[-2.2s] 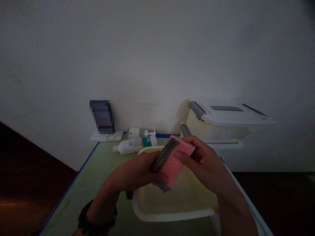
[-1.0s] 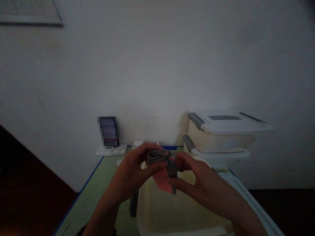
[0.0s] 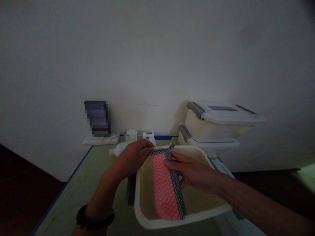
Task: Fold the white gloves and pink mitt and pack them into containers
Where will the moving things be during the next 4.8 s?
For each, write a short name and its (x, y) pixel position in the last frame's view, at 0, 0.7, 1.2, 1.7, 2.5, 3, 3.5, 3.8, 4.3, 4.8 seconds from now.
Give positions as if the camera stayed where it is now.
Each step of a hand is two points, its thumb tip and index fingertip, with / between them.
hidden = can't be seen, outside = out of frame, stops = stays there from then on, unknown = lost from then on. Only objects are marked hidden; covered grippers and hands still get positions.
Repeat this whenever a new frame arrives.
pink mitt with checkered trim: (167, 184) (153, 196) (150, 192) (138, 194) stops
white bottle with teal label: (125, 149) (125, 149) (125, 149) (125, 149) (125, 149) (125, 149) (136, 141) (136, 140) (163, 146) (160, 177)
left hand: (153, 148)/(155, 150) (152, 149)/(156, 150) (152, 149)/(157, 150) (144, 151)/(150, 155) (117, 161)/(117, 143) (118, 151)/(114, 154) (125, 132)/(121, 131) (126, 130)/(122, 128) (81, 124)/(105, 125) (89, 132)/(106, 127)
right hand: (165, 164)/(158, 160) (152, 183)/(151, 184) (151, 210)/(150, 203) (161, 197)/(153, 187) (164, 179)/(161, 174) (168, 172)/(165, 169) (168, 172)/(165, 168) (169, 172)/(166, 168) (178, 168)/(180, 122) (182, 168)/(159, 158)

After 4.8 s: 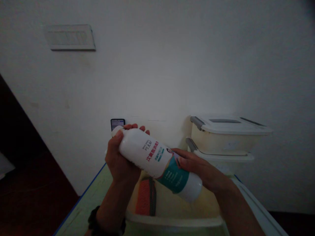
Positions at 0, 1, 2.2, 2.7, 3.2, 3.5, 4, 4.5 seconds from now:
white bottle with teal label: (158, 162) (173, 171) (172, 171) (154, 167) (167, 171) (168, 156) (159, 173) (160, 154)
left hand: (120, 132)/(128, 130) (151, 134)/(153, 135) (151, 134)/(149, 135) (129, 133)/(136, 140) (149, 134)/(151, 136) (157, 135)/(150, 127) (132, 144)/(133, 138) (142, 129)/(145, 131)
right hand: (177, 161)/(162, 157) (188, 206)/(170, 178) (184, 213)/(172, 173) (162, 202)/(164, 162) (167, 202)/(168, 169) (172, 177)/(174, 151) (173, 204)/(163, 164) (167, 179)/(173, 149)

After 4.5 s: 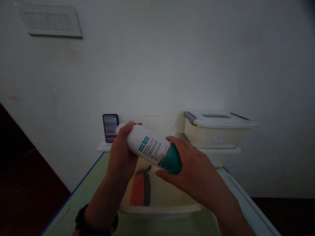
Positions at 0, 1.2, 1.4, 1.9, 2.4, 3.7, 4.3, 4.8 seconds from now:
white bottle with teal label: (153, 148) (159, 166) (162, 170) (165, 172) (165, 175) (157, 179) (159, 188) (158, 187)
left hand: (134, 123)/(137, 125) (142, 130)/(145, 134) (156, 137)/(154, 140) (156, 143)/(151, 152) (156, 146)/(152, 154) (148, 150)/(149, 153) (149, 151)/(153, 153) (151, 150)/(153, 153)
right hand: (158, 171)/(165, 143) (156, 187)/(157, 162) (156, 193)/(154, 160) (159, 190)/(159, 166) (159, 194)/(158, 162) (152, 192)/(157, 171) (151, 197)/(155, 189) (146, 197)/(151, 185)

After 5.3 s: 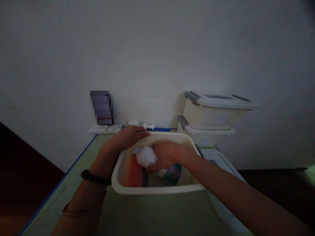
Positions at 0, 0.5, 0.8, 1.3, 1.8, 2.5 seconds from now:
white bottle with teal label: (157, 164) (156, 167) (157, 166) (154, 171) (145, 181) (142, 171)
left hand: (150, 134)/(148, 138) (149, 134)/(147, 139) (149, 135)/(147, 139) (149, 137)/(145, 145) (132, 142)/(131, 149) (126, 137)/(128, 137)
right hand: (149, 174)/(153, 160) (152, 179)/(153, 160) (149, 178)/(154, 159) (152, 173)/(158, 164) (143, 182)/(153, 169) (149, 192)/(151, 167)

